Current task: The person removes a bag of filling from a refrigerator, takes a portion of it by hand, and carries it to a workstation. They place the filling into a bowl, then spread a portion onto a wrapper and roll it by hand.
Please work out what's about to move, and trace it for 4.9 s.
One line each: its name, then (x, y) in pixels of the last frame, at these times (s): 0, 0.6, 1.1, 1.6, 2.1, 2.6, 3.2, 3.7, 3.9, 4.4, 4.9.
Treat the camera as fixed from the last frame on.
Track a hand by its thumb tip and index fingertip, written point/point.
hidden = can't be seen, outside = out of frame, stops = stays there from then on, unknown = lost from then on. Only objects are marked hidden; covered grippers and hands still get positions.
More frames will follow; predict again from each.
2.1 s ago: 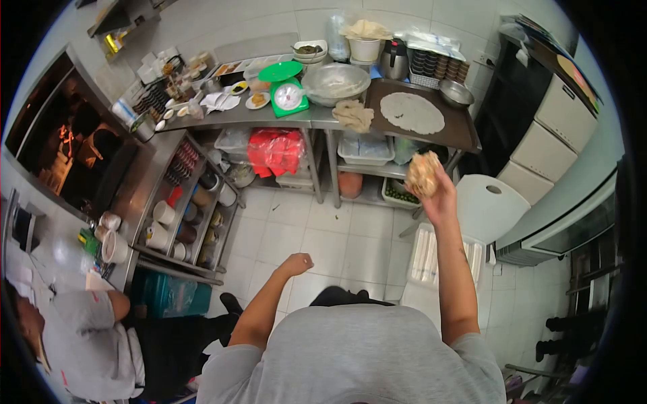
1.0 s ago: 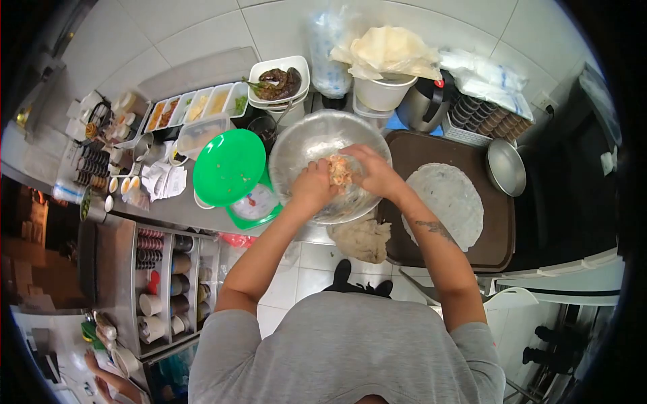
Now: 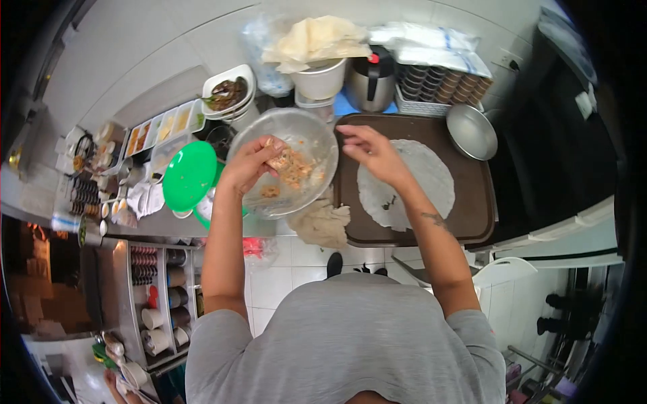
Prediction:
clear plastic bag of filling: (292, 174) (292, 174) (292, 174) (292, 174) (292, 174) (298, 171) (285, 162) (288, 168) (289, 165) (291, 167) (284, 170)
portion of orange-pink filling: (276, 158) (355, 172) (409, 185) stops
left hand: (280, 147)/(285, 147) (409, 189)/(414, 174) (278, 194)/(273, 185) (267, 173)/(266, 170) (415, 179)/(415, 174) (293, 174)/(292, 159) (278, 160)/(281, 153) (268, 160)/(270, 151) (272, 160)/(271, 148) (281, 173)/(282, 166) (265, 157)/(265, 147)
right hand: (349, 150)/(342, 131) (433, 197)/(431, 182) (415, 195)/(417, 177) (423, 197)/(428, 175) (425, 187)/(426, 174) (340, 171)/(333, 148) (295, 159)/(289, 147) (301, 153)/(295, 150) (300, 153)/(292, 142) (303, 160)/(291, 152) (306, 165)/(296, 152)

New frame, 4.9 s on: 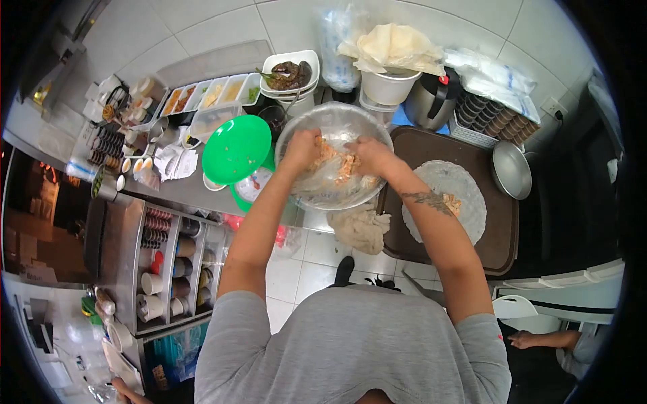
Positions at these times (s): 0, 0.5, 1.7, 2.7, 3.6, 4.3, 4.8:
clear plastic bag of filling: (335, 165) (326, 163) (338, 164) (346, 166) (339, 153) (343, 159) (348, 159)
left hand: (317, 148)/(319, 137) (314, 146)/(317, 139) (315, 146)/(308, 145) (428, 172)/(432, 171) (352, 178)/(355, 174) (339, 187)/(345, 184) (333, 187)/(334, 184)
right hand: (357, 165)/(349, 150) (348, 166)/(340, 152) (464, 187)/(462, 173) (458, 222)/(464, 202) (372, 167)/(374, 169) (372, 180)/(367, 169) (372, 172)/(369, 162)

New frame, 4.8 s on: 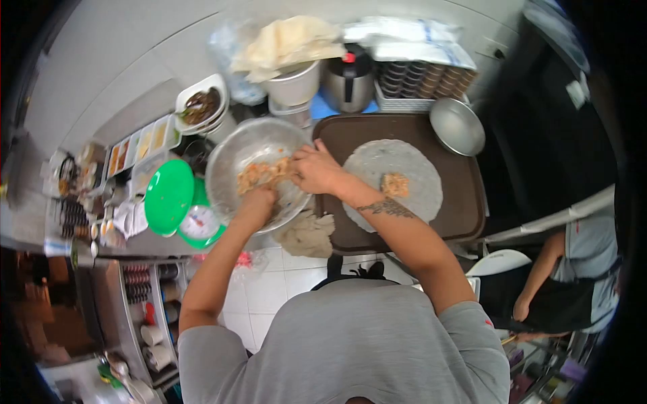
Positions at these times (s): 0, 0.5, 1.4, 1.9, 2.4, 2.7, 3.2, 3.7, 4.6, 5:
clear plastic bag of filling: (266, 176) (278, 179) stops
left hand: (269, 202)/(270, 199) (326, 155)/(333, 155) (379, 184)/(385, 178) (376, 183)/(383, 177) (379, 191)/(386, 176) (373, 192)/(380, 177) (378, 177)/(382, 176) (366, 175)/(371, 171) (296, 158)/(299, 148) (275, 166)/(273, 162)
right hand: (299, 178)/(294, 169) (408, 195)/(410, 171) (404, 192)/(406, 176) (400, 186)/(401, 176) (389, 194)/(387, 177) (402, 196)/(400, 179) (418, 195)/(416, 181) (402, 186)/(401, 175) (421, 191)/(423, 172) (425, 199)/(425, 179)

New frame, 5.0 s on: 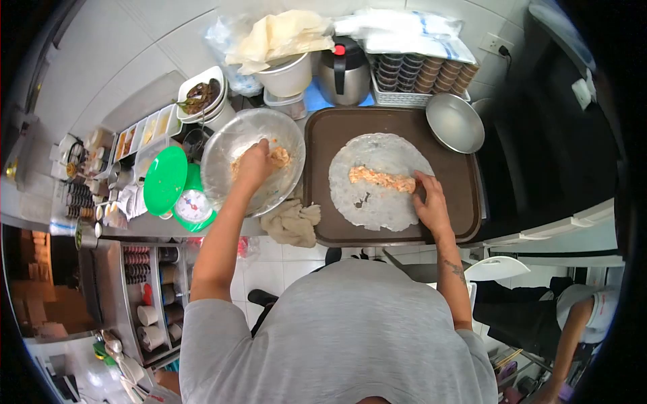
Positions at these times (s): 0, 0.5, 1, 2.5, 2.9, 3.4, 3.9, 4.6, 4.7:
portion of orange-pink filling: (382, 179) (382, 179) (395, 183) (389, 181) (379, 179) (376, 178) (385, 180) (375, 178) (375, 178)
left hand: (267, 155)/(265, 152) (296, 142)/(295, 141) (385, 174)/(394, 171) (375, 172)/(383, 170) (340, 166)/(349, 162) (260, 171)/(262, 169) (339, 157)/(343, 155) (363, 178)/(369, 170) (361, 176)/(366, 169)
right hand: (416, 195)/(416, 174) (412, 191)/(414, 178) (414, 192)/(416, 179) (394, 192)/(399, 172) (403, 193)/(403, 169) (401, 187)/(402, 176) (417, 187)/(421, 167) (377, 188)/(376, 173) (375, 183)/(375, 170)

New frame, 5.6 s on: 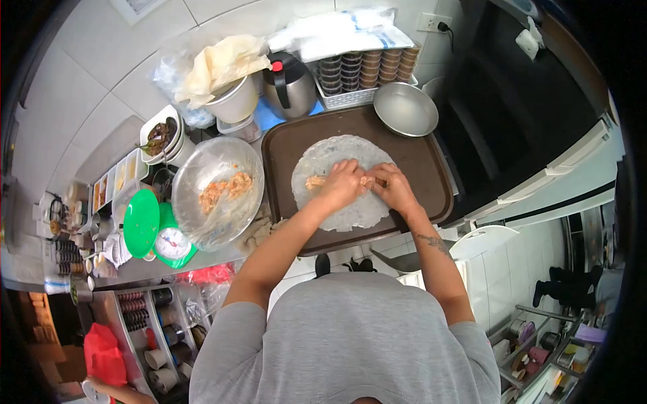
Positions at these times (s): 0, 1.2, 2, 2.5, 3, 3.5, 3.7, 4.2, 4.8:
portion of orange-pink filling: (364, 182) (348, 182) (334, 182) (330, 182) (357, 182) (358, 181) (353, 181) (338, 182) (334, 182)
left hand: (361, 187)/(363, 173) (337, 186)/(340, 173) (317, 189)/(324, 175) (304, 189)/(313, 178) (348, 185)/(348, 173) (355, 188)/(357, 176) (341, 190)/(341, 177) (317, 190)/(320, 177) (224, 187)/(222, 181)
right hand: (370, 185)/(368, 174) (362, 182)/(360, 171) (337, 190)/(336, 176) (328, 181)/(328, 161) (375, 191)/(370, 170) (380, 189)/(377, 173) (368, 188)/(365, 169) (357, 191)/(350, 165) (360, 189)/(357, 171)

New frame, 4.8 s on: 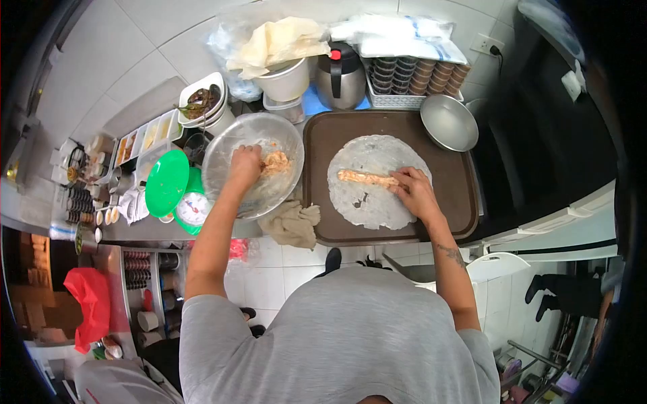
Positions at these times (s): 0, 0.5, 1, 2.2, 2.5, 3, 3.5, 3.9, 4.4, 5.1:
portion of orange-pink filling: (371, 179) (370, 179) (368, 179) (392, 183) (381, 181) (383, 181) (384, 181) (377, 180) (356, 177) (385, 181)
left hand: (259, 163)/(258, 157) (256, 160)/(253, 159) (341, 174)/(349, 171) (375, 189)/(382, 176) (362, 184)/(370, 174) (331, 198)/(337, 181) (351, 184)/(356, 173) (343, 180)/(354, 167) (339, 180)/(346, 168) (347, 181)/(352, 169)
right hand: (395, 190)/(395, 173) (394, 189)/(395, 172) (383, 186)/(382, 173) (403, 194)/(404, 167) (388, 192)/(386, 173) (446, 187)/(445, 167) (420, 192)/(417, 177) (398, 188)/(398, 172) (359, 181)/(354, 171) (390, 221)/(388, 213)

